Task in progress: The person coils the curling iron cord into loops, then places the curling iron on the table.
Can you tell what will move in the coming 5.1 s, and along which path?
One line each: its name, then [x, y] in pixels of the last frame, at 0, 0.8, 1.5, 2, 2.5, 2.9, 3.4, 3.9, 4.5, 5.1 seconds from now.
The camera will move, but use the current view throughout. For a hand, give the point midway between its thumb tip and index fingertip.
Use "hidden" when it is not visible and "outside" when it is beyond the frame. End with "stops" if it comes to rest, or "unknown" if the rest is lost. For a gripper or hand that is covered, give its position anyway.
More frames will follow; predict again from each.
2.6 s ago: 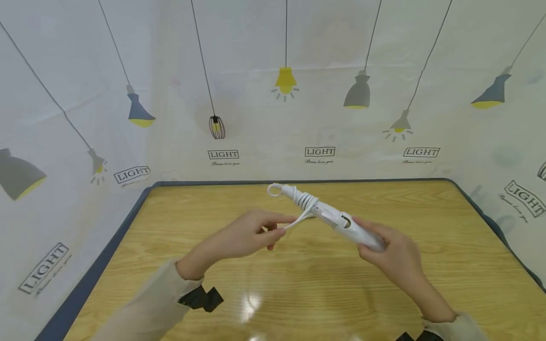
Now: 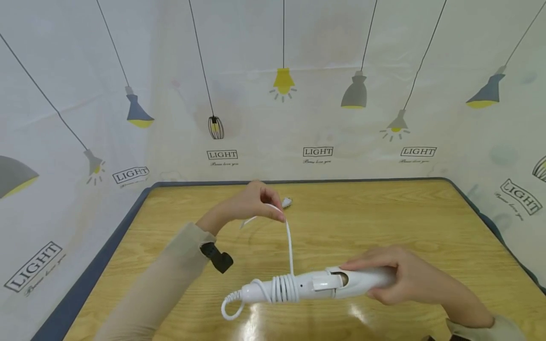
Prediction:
white curling iron with cord: [314, 285] [316, 242] [325, 205] [333, 197] [322, 237] [318, 256] [315, 275] [315, 276] [314, 242] [326, 212]
left hand: [283, 215] [293, 220] [297, 225] [295, 216] [294, 228] [298, 230] [285, 229] [283, 220] [287, 223] [295, 225]
right hand: [354, 276] [342, 242] [347, 217] [360, 213] [358, 242] [358, 253] [355, 266] [351, 264] [339, 243] [349, 222]

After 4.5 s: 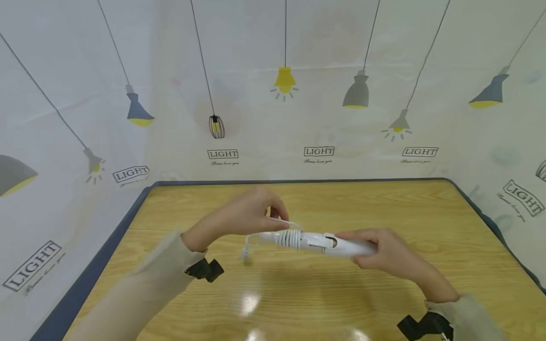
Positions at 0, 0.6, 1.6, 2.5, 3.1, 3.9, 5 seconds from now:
white curling iron with cord: [316, 242] [328, 213] [329, 215] [329, 226] [312, 273] [313, 256] [335, 205]
left hand: [288, 224] [296, 225] [296, 223] [284, 214] [284, 215] [298, 224] [302, 225]
right hand: [341, 243] [351, 223] [359, 227] [362, 237] [349, 264] [342, 252] [357, 218]

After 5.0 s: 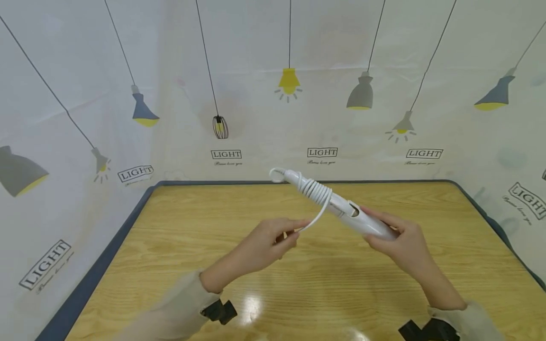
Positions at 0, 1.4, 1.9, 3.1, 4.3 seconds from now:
white curling iron with cord: [339, 206] [335, 227] [328, 254] [317, 255] [329, 213]
right hand: [360, 219] [365, 240] [362, 254] [344, 253] [354, 224]

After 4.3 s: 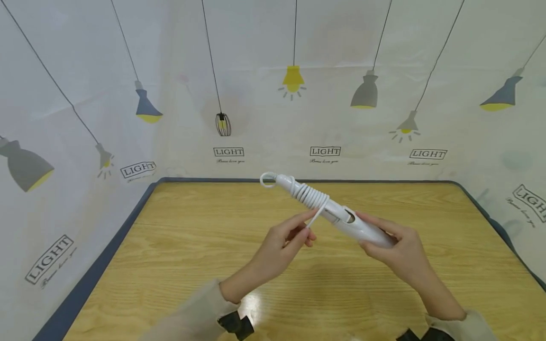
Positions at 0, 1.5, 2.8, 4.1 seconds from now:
white curling iron with cord: [332, 212] [318, 268] [304, 266] [305, 267]
left hand: [313, 219] [299, 257] [295, 247] [289, 245]
right hand: [357, 224] [352, 263] [326, 265] [328, 262]

